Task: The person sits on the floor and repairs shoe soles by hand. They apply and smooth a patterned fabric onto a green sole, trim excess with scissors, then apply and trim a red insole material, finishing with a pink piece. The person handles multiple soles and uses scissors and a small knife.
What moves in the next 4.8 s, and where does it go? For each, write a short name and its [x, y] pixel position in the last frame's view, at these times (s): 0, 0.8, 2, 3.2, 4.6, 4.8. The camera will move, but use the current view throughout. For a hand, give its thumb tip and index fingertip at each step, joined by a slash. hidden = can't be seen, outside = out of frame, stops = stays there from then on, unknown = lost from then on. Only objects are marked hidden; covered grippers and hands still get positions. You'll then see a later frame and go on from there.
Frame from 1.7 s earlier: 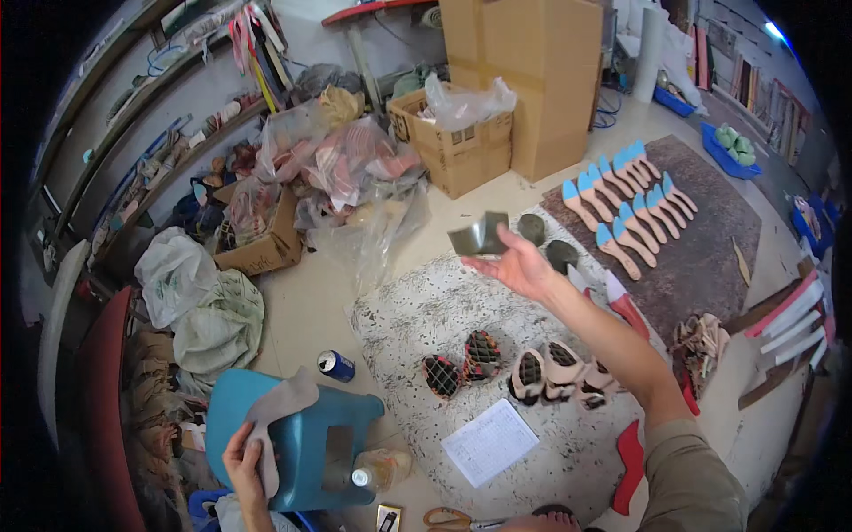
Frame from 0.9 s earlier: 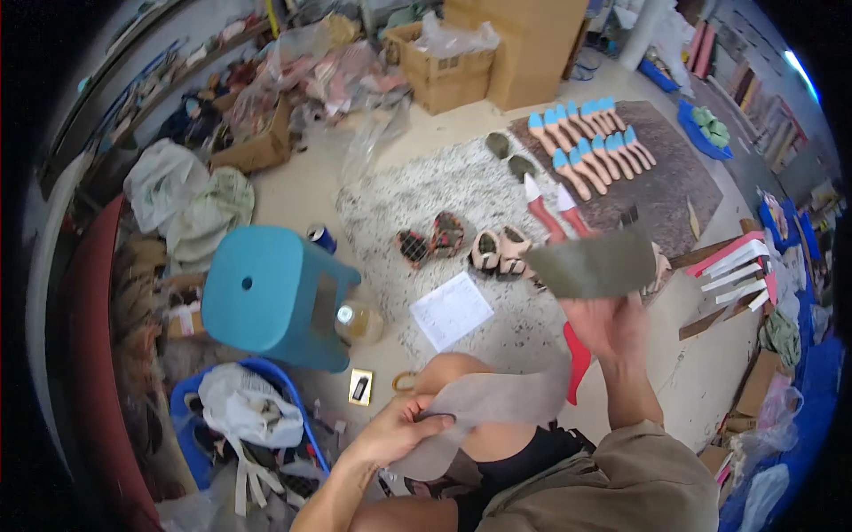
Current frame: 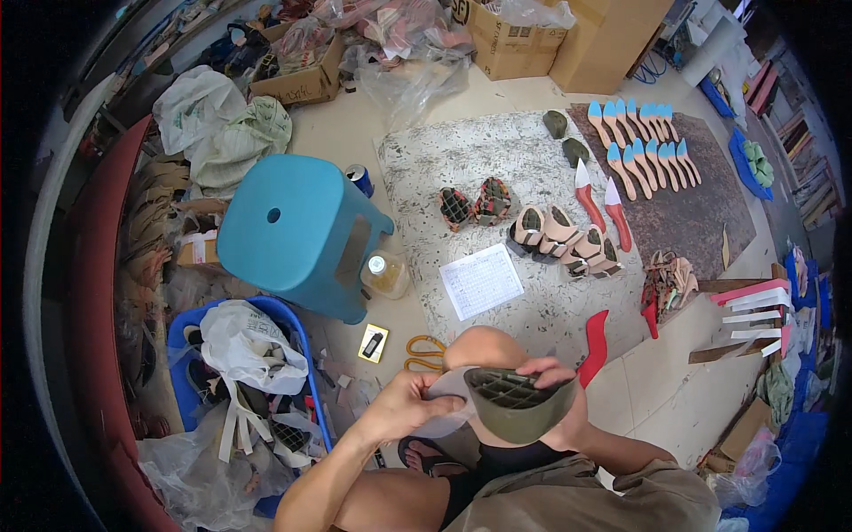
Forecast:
olive green platform sole: [519, 404] [484, 431] [483, 437] [420, 420] [441, 406] [441, 405]
floral fabric strip with gray backing: [453, 396] [486, 382] [489, 386] [395, 359] [434, 367] [434, 366]
left hand: [457, 404]/[467, 395] [445, 424]/[461, 399] [440, 436]/[460, 406] [413, 419]/[348, 365] [432, 407]/[405, 372] [432, 406]/[419, 381]
right hand: [510, 437]/[537, 386] [509, 435]/[502, 426] [505, 443]/[499, 436] [452, 370]/[420, 341] [454, 353]/[436, 357] [454, 357]/[437, 360]

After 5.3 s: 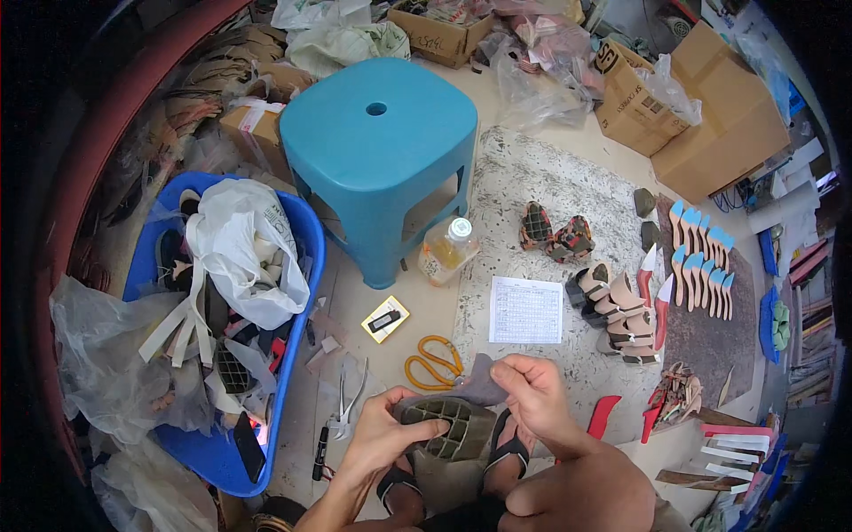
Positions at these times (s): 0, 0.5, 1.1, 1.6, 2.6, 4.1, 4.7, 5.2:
olive green platform sole: [450, 430] [446, 430] [441, 425] [437, 423] [432, 430] [369, 392] [385, 389] [397, 386]
floral fabric strip with gray backing: [466, 387] [471, 388] [460, 391] [454, 389] [432, 402] [440, 355] [433, 353] [420, 353]
left hand: [447, 426]/[432, 407] [443, 427]/[427, 408] [436, 422]/[416, 409] [435, 422]/[416, 412] [424, 424]/[408, 418] [384, 404]/[314, 371] [402, 402]/[337, 373] [407, 394]/[371, 379]
right hand: [494, 369]/[483, 377] [491, 374]/[487, 384] [489, 393]/[485, 398] [486, 395]/[483, 399] [465, 455]/[448, 383] [493, 333]/[460, 323] [473, 359]/[438, 357] [457, 384]/[436, 341]

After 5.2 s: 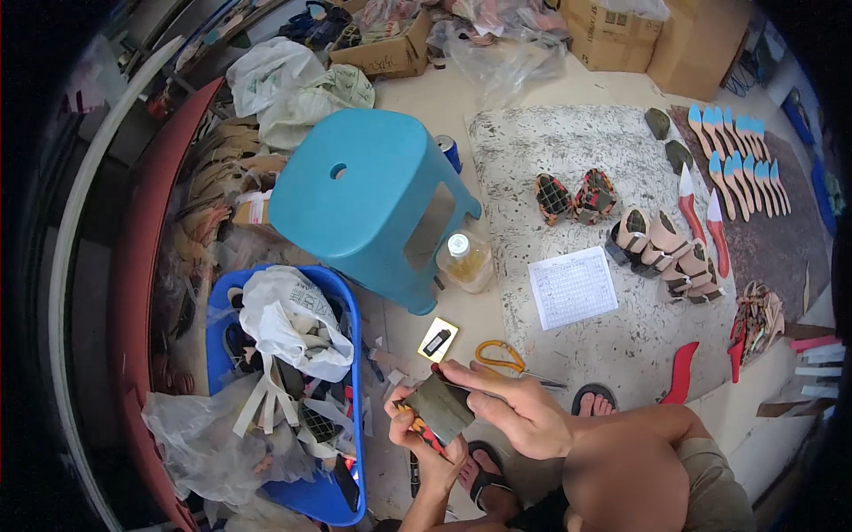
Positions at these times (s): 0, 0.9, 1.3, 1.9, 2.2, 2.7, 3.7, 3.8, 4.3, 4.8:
olive green platform sole: [438, 408] [436, 405] [435, 405] [449, 404] [435, 391] [446, 398] [484, 394] [485, 395] [487, 393] [479, 392]
floral fabric strip with gray backing: [445, 378] [443, 383] [442, 382] [448, 430] [434, 381] [455, 369] [481, 392] [482, 393] [485, 393] [475, 387]
left hand: [455, 411]/[408, 410] [467, 413]/[405, 412] [457, 409]/[412, 408] [472, 414]/[425, 412] [444, 402]/[407, 376] [451, 396]/[451, 370] [501, 415]/[479, 385] [502, 417]/[481, 387] [505, 417]/[474, 384] [497, 414]/[466, 384]
right hand: [475, 403]/[450, 366] [476, 419]/[455, 395] [478, 435]/[457, 409] [474, 485]/[455, 390] [536, 430]/[468, 359] [520, 431]/[471, 346] [495, 385]/[494, 382] [495, 382]/[495, 386] [488, 373]/[490, 383] [473, 400]/[494, 381]

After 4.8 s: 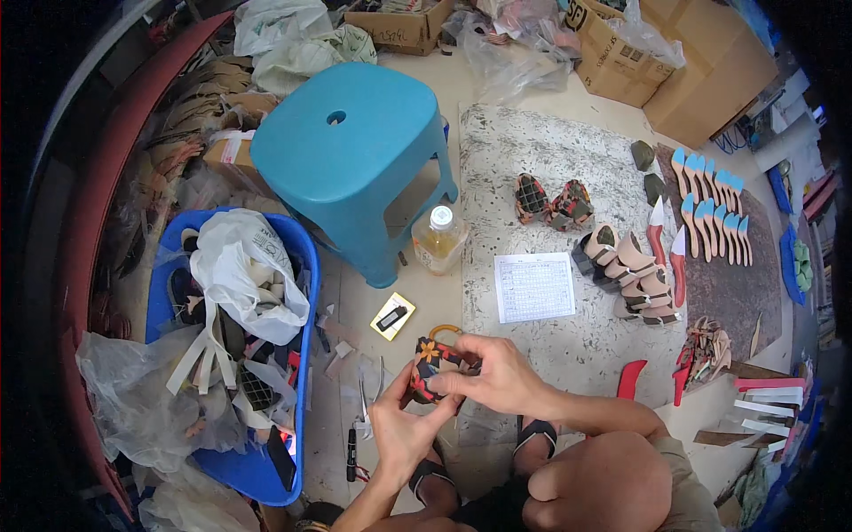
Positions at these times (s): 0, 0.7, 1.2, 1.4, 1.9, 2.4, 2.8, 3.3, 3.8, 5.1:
olive green platform sole: [439, 372] [442, 379] [437, 378] [443, 379] [430, 381] [406, 379] [399, 385] [403, 383] [407, 381] [396, 383]
floral fabric strip with gray backing: [437, 366] [440, 375] [436, 373] [442, 376] [431, 378] [405, 364] [398, 375] [403, 356] [396, 359] [394, 357]
left hand: [457, 396]/[425, 363] [453, 399]/[431, 369] [442, 397]/[425, 372] [441, 395]/[428, 372] [406, 384]/[416, 375] [375, 358]/[402, 343] [372, 368]/[391, 354] [356, 356]/[385, 339] [352, 360]/[383, 348] [363, 364]/[385, 339]
right hand: [437, 377]/[457, 362] [448, 373]/[455, 379] [448, 381]/[446, 376] [451, 374]/[447, 370] [456, 376]/[464, 371] [444, 396]/[440, 389] [434, 413]/[428, 406] [441, 370]/[415, 333] [430, 369]/[407, 338] [418, 385]/[395, 348]

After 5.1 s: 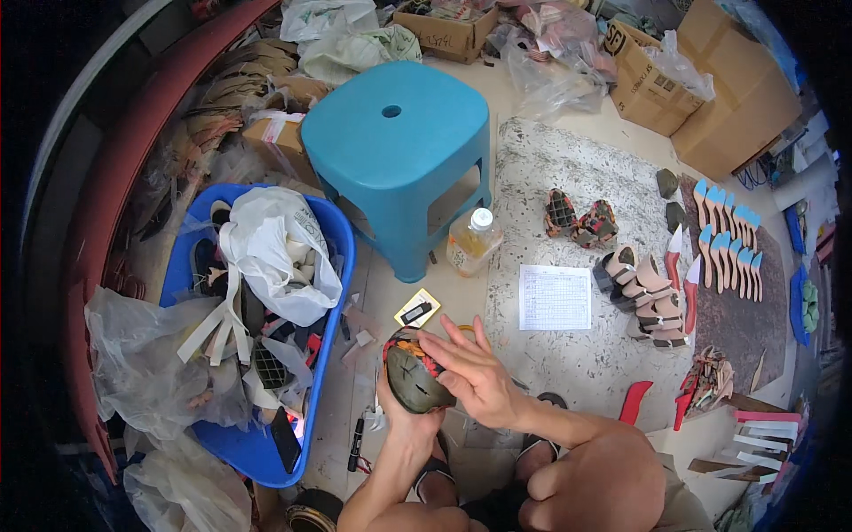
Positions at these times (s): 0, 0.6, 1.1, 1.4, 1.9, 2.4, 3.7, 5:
olive green platform sole: [417, 375] [414, 372] [448, 394] [451, 392] [456, 404] [408, 379] [439, 398] [435, 384]
floral fabric strip with gray backing: [419, 348] [421, 351] [434, 373] [439, 371] [455, 396] [408, 372] [459, 390] [445, 361]
left hand: [386, 353]/[411, 331] [382, 357]/[408, 335] [402, 346]/[436, 357] [411, 345]/[441, 361] [439, 360]/[451, 381] [367, 349]/[397, 347] [411, 366]/[437, 378] [396, 349]/[415, 375]
right hand: [442, 377]/[424, 339] [438, 383]/[422, 340] [453, 357]/[435, 338] [453, 374]/[432, 356] [454, 370]/[452, 380] [464, 378]/[448, 372] [467, 371]/[457, 376] [459, 377]/[441, 348]

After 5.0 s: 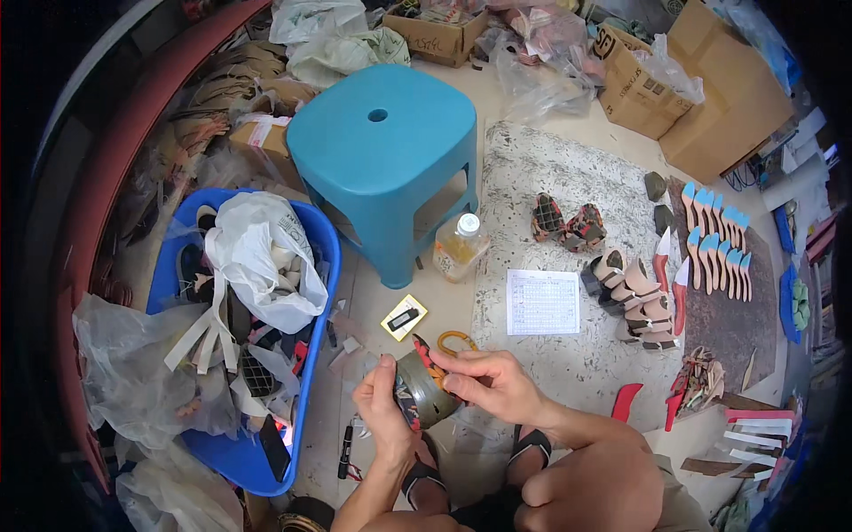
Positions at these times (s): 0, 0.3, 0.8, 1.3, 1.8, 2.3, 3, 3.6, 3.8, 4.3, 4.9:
olive green platform sole: [425, 391] [422, 391] [432, 389] [429, 389] [425, 387] [409, 380] [426, 385] [439, 403] [438, 403] [407, 376] [404, 394]
floral fabric strip with gray backing: [434, 368] [439, 373] [444, 368] [438, 362] [429, 360] [413, 355] [432, 364] [459, 396] [458, 416] [436, 388] [442, 415]
left hand: [385, 356]/[404, 383] [387, 357]/[401, 387] [397, 357]/[408, 389] [394, 352]/[420, 353] [390, 357]/[412, 353] [373, 361]/[399, 344] [390, 357]/[407, 355] [415, 371]/[426, 384] [368, 360]/[401, 353] [344, 347]/[391, 343] [324, 375]/[388, 356]
right hand: [448, 384]/[430, 355] [454, 382]/[436, 358] [461, 393]/[458, 379] [453, 377]/[437, 356] [444, 383]/[435, 356] [433, 393]/[425, 343] [444, 371]/[424, 345] [455, 372]/[448, 369] [457, 410]/[462, 409] [466, 406]/[467, 386] [450, 388]/[438, 407]

